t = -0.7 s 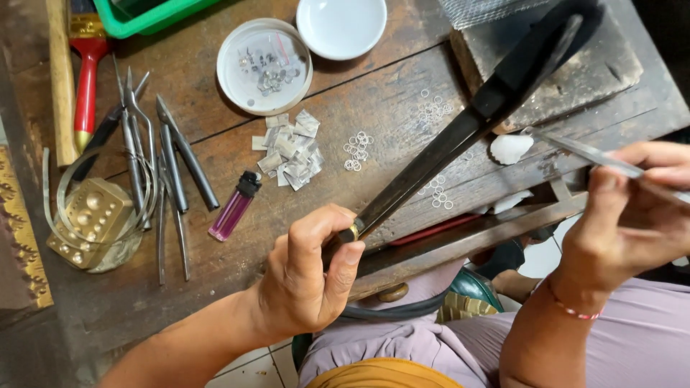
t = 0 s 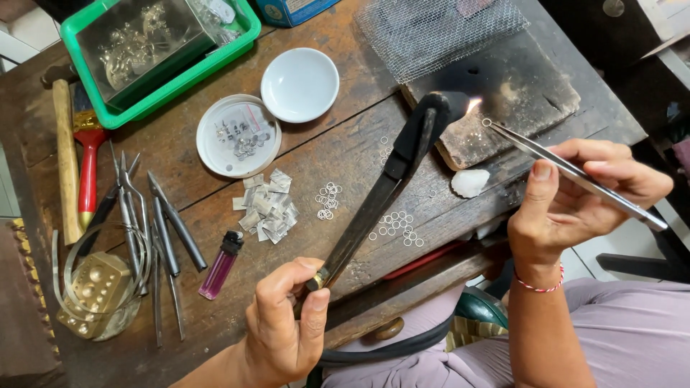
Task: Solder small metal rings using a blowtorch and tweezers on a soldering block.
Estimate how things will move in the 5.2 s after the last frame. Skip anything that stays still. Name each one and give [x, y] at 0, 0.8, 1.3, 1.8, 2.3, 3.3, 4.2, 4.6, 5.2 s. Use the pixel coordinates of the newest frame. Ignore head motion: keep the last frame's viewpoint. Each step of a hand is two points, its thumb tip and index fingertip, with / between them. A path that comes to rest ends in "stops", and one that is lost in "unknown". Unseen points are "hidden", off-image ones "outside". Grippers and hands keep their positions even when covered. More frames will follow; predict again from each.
black blowtorch: [388, 185] [402, 203] [398, 205] [406, 193] [399, 198] [403, 212] [394, 201] [396, 202] [371, 194]
long steel tweezers: [579, 177] [578, 178] [575, 178] [595, 217] [582, 217] [578, 188] [569, 190] [569, 193] [589, 176]
small silver ring: [486, 123] [487, 126] [485, 125] [500, 164] [489, 167] hidden [495, 127] stops
left hand: [319, 297]/[303, 269] [329, 302]/[317, 272] [325, 309]/[311, 278] [330, 297]/[317, 269] [331, 296]/[319, 267] [327, 314]/[312, 287] [324, 309]/[310, 280] [323, 313]/[311, 285] [314, 305]/[297, 275]
right hand: [551, 157]/[593, 171] [552, 161]/[594, 176] [550, 161]/[589, 176] [565, 196]/[595, 208] [550, 201]/[574, 209] [546, 161]/[578, 180] [539, 169]/[570, 183] [540, 173]/[571, 186] [566, 154]/[590, 168]

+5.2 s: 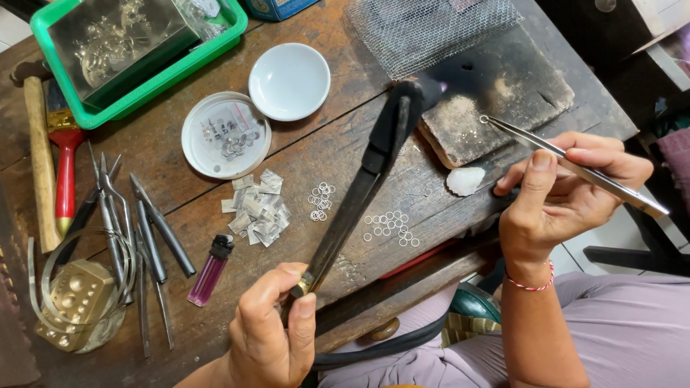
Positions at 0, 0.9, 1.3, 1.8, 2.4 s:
black blowtorch: [361, 189] [403, 207] [393, 209] [395, 209] [385, 202]
long steel tweezers: [577, 167] [558, 183] [558, 187] [553, 187] [559, 183]
small silver ring: [484, 119] hidden hidden [469, 124] [481, 124]
left hand: [305, 303]/[287, 273] [325, 311]/[313, 279] [315, 318]/[301, 288] [319, 314]/[305, 282] [310, 318]/[290, 286]
right hand: [554, 146]/[578, 159] [524, 160]/[558, 179] [526, 165]/[554, 180] [523, 166]/[551, 181] [532, 158]/[563, 178]

